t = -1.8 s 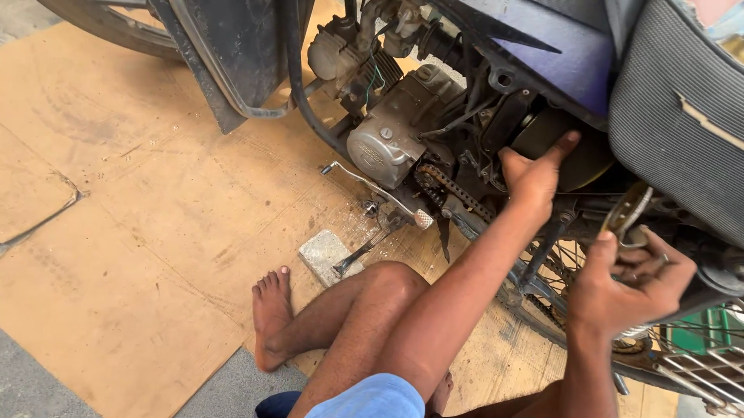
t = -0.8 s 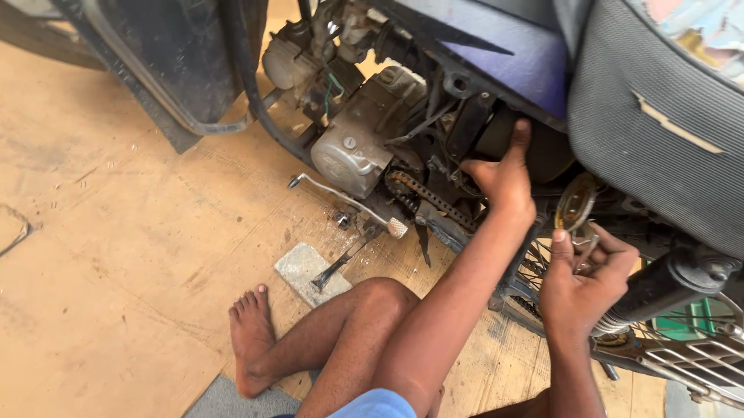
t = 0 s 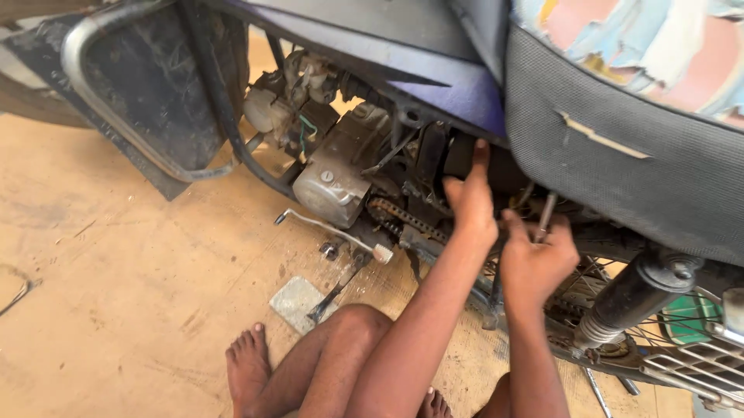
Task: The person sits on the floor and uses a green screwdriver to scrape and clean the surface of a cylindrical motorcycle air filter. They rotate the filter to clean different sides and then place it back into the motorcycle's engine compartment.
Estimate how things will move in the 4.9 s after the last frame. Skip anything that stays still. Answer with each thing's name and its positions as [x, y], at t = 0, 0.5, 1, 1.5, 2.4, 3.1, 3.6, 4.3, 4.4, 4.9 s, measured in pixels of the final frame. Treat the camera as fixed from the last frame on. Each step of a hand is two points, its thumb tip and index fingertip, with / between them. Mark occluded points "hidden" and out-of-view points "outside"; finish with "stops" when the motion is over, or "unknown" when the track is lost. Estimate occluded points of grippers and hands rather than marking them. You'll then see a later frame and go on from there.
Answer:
round metal filter end cap: [524, 196] [531, 199] [532, 199] [529, 193] [535, 186] [532, 188] [528, 187] [535, 190] stops
left hand: [480, 147]/[473, 150] [481, 144]/[482, 155] [489, 145]/[488, 151] [491, 145]/[486, 151] [495, 149]/[493, 152] [487, 146]/[479, 150] [487, 150]/[484, 158] [490, 151]/[478, 157] stops
right hand: [516, 212]/[531, 213] [524, 207]/[536, 216] [532, 211]/[540, 208] [524, 204]/[524, 202] [527, 196]/[538, 188] [523, 199]/[540, 207] [520, 198]/[543, 196] [528, 201]/[543, 202] [529, 201]/[543, 202] [526, 199]/[530, 204]

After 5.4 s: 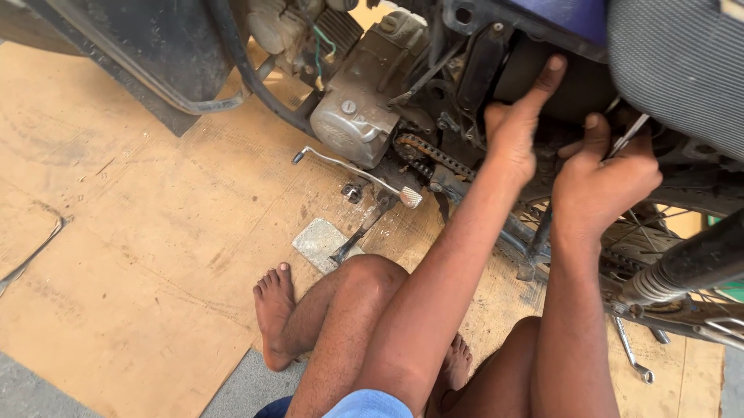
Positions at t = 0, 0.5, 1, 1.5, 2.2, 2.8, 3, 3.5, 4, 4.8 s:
black cylindrical air filter: [556, 81] [563, 82] [573, 75] [582, 66] [610, 96] stops
round metal filter end cap: [611, 107] [614, 107] [626, 100] [668, 132] stops
green-handled screwdriver: [622, 142] [620, 143] [628, 136] [643, 183] [626, 245] [606, 231] [544, 244] [491, 251] [545, 226] [534, 132]
left hand: [558, 69]/[553, 75] [554, 72]/[555, 72] [554, 78]/[555, 74] [544, 68]/[523, 75] [517, 77]/[525, 82] [616, 250]/[605, 194] [547, 213]/[539, 203] [482, 196]/[479, 201] [328, 119]/[340, 127] [299, 157]/[291, 160]
right hand: [599, 119]/[604, 118] [589, 116]/[603, 111] [595, 116]/[604, 110] [606, 168]/[635, 166] [609, 243]/[596, 223] [601, 242]/[581, 233] [519, 252]/[502, 238] [501, 264]/[476, 261] [521, 252]/[520, 246] [511, 145]/[527, 157]

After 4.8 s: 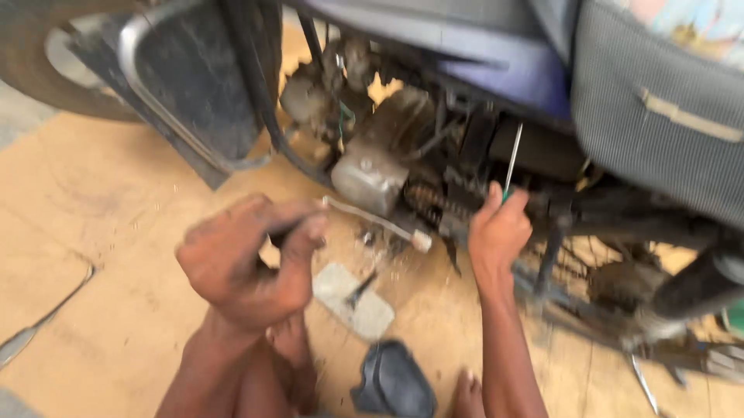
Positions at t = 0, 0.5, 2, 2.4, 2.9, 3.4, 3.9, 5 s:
green-handled screwdriver: [509, 183] [530, 196] [507, 178] [520, 178] [546, 180] [500, 193] [507, 213] [535, 223]
left hand: [318, 207]/[313, 209] [309, 203]/[300, 201] [293, 181]/[297, 179] [440, 237]/[423, 202] [559, 296]/[509, 200] [497, 232]/[485, 222] [448, 223]/[440, 216] [425, 210]/[423, 205]
right hand: [491, 195]/[506, 204] [513, 194]/[516, 200] [528, 161]/[498, 188] [548, 161]/[510, 179] [580, 167]/[542, 187] [507, 200]/[489, 227] [514, 193]/[496, 191] [549, 212]/[532, 208]

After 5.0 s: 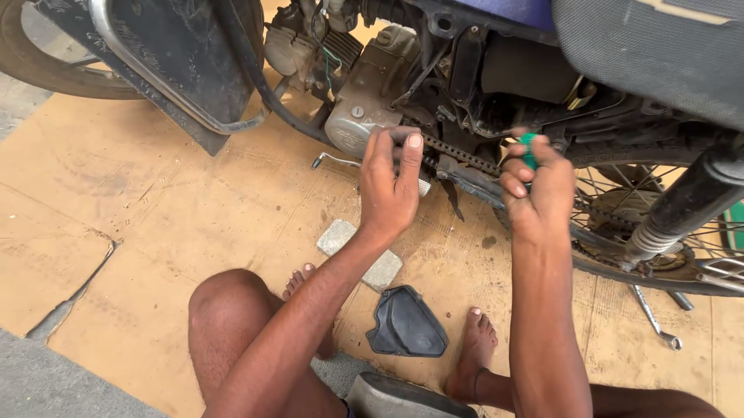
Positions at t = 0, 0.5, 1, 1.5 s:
green-handled screwdriver: [528, 149] [474, 133] [553, 155] [487, 134]
left hand: [417, 136]/[416, 135] [419, 137]/[419, 136] [426, 137]/[429, 137] [427, 135]/[431, 142]
right hand: [541, 136]/[524, 134] [483, 124]/[467, 122] [567, 149]/[551, 142] [496, 123]/[481, 121]

